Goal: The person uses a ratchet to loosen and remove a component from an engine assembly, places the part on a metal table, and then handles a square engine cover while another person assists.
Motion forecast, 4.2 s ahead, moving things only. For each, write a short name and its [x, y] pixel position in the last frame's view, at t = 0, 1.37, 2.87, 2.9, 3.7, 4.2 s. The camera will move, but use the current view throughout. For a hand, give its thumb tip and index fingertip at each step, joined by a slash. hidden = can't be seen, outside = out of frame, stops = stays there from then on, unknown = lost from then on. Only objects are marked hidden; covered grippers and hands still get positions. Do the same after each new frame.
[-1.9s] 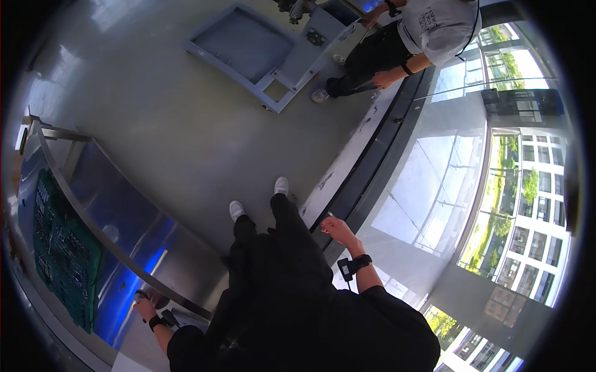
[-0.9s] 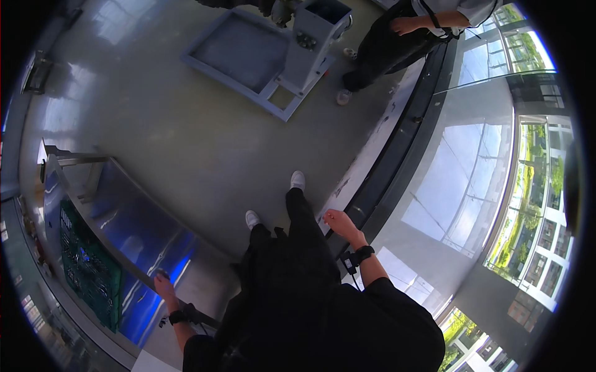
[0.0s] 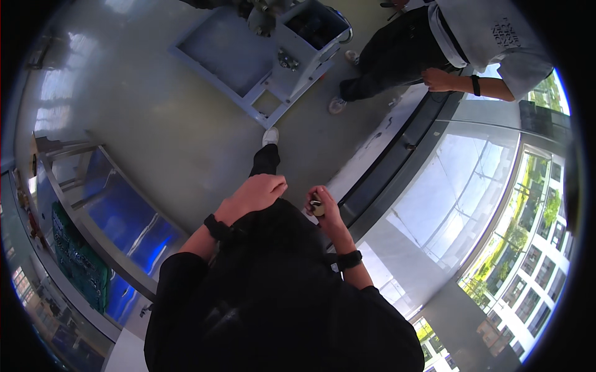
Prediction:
round metal lock nut: [317, 207] [410, 138] [388, 135] stops
left hand: [285, 187]/[282, 187] [296, 75]/[281, 63] [283, 84]/[274, 68] stops
right hand: [318, 190]/[311, 194] [405, 123]/[403, 127] [384, 120]/[382, 124] stops

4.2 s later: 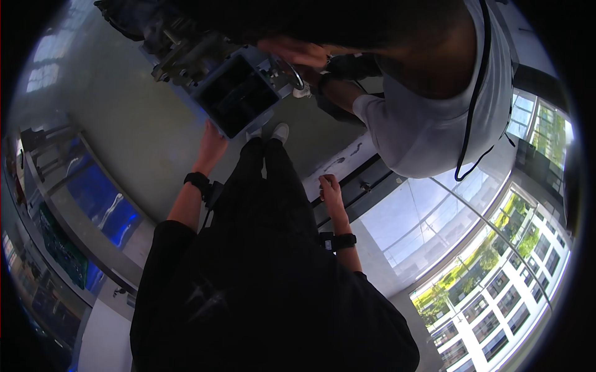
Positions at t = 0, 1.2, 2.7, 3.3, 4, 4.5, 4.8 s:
round metal lock nut: [322, 193] [325, 191] [308, 166] [255, 125] [249, 120] stops
left hand: [223, 132]/[215, 116] [229, 125]/[218, 111] [225, 132]/[212, 110] [200, 154]/[198, 138] [219, 167]/[216, 149] [223, 172]/[218, 156] [223, 171]/[220, 155]
right hand: [321, 176]/[320, 177] [322, 171]/[321, 173] [307, 153]/[306, 152] [271, 111]/[259, 115] [263, 106]/[257, 114] [262, 106]/[253, 112] [262, 106]/[251, 113]

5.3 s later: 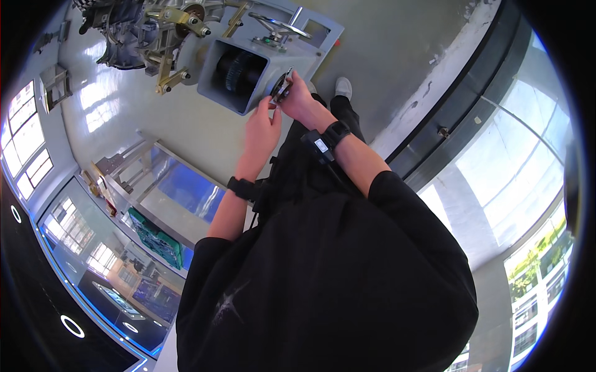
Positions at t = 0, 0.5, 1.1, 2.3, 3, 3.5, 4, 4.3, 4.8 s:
left hand: [279, 111]/[273, 100] [284, 96]/[278, 101] [281, 96]/[276, 100] [293, 96]/[293, 97] [294, 91]/[291, 90] [290, 93]/[288, 96] [292, 93]/[288, 95] [290, 94]/[287, 97] [286, 91]/[282, 95]
right hand: [297, 72]/[282, 77] [293, 74]/[278, 81] [290, 87]/[289, 91] [295, 83]/[283, 92] [299, 81]/[292, 84] [297, 89]/[297, 89] [295, 85]/[291, 91] [294, 86]/[294, 88] [288, 88]/[291, 86]

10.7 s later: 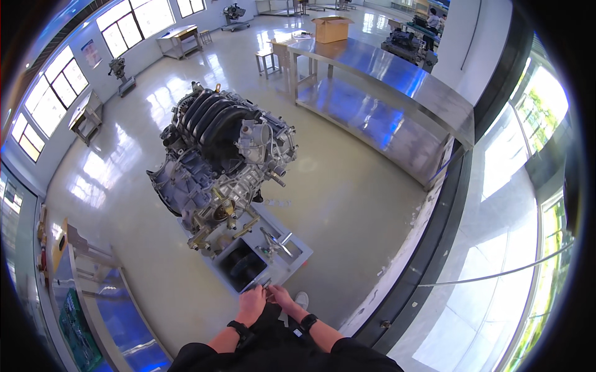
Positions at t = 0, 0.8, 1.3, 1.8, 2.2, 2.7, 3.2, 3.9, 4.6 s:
left hand: [265, 291]/[261, 292] [265, 295]/[261, 295] [257, 299]/[255, 298] [240, 310]/[238, 309] [235, 311]/[234, 310] [232, 319]/[231, 319] [221, 343]/[221, 343] outside outside
right hand: [269, 285]/[264, 291] [268, 289]/[264, 292] [266, 282]/[263, 285] [267, 283]/[260, 291] [267, 284]/[262, 290] [269, 284]/[263, 291] [276, 281]/[273, 284] [299, 263]/[296, 269] [313, 255]/[311, 260]

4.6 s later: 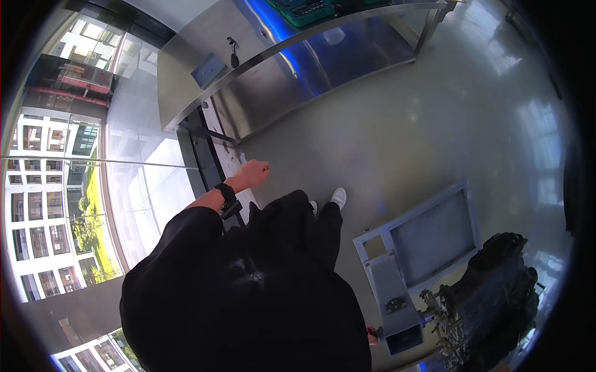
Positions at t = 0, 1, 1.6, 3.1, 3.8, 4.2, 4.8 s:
square gray metal cover: [209, 71] [211, 76] [213, 78] [273, 194] [343, 312] [390, 330] [404, 318]
left hand: [265, 171]/[265, 170] [213, 80]/[216, 75] [190, 101]/[191, 100] [275, 176]/[284, 176] [356, 312]/[357, 306] [393, 325]/[389, 318] [404, 316]/[399, 308]
right hand: [381, 331]/[378, 329] [290, 138]/[286, 143] [223, 94]/[224, 92] [284, 217]/[282, 211] [325, 327]/[334, 325] [382, 349]/[386, 349] [401, 340]/[408, 340]

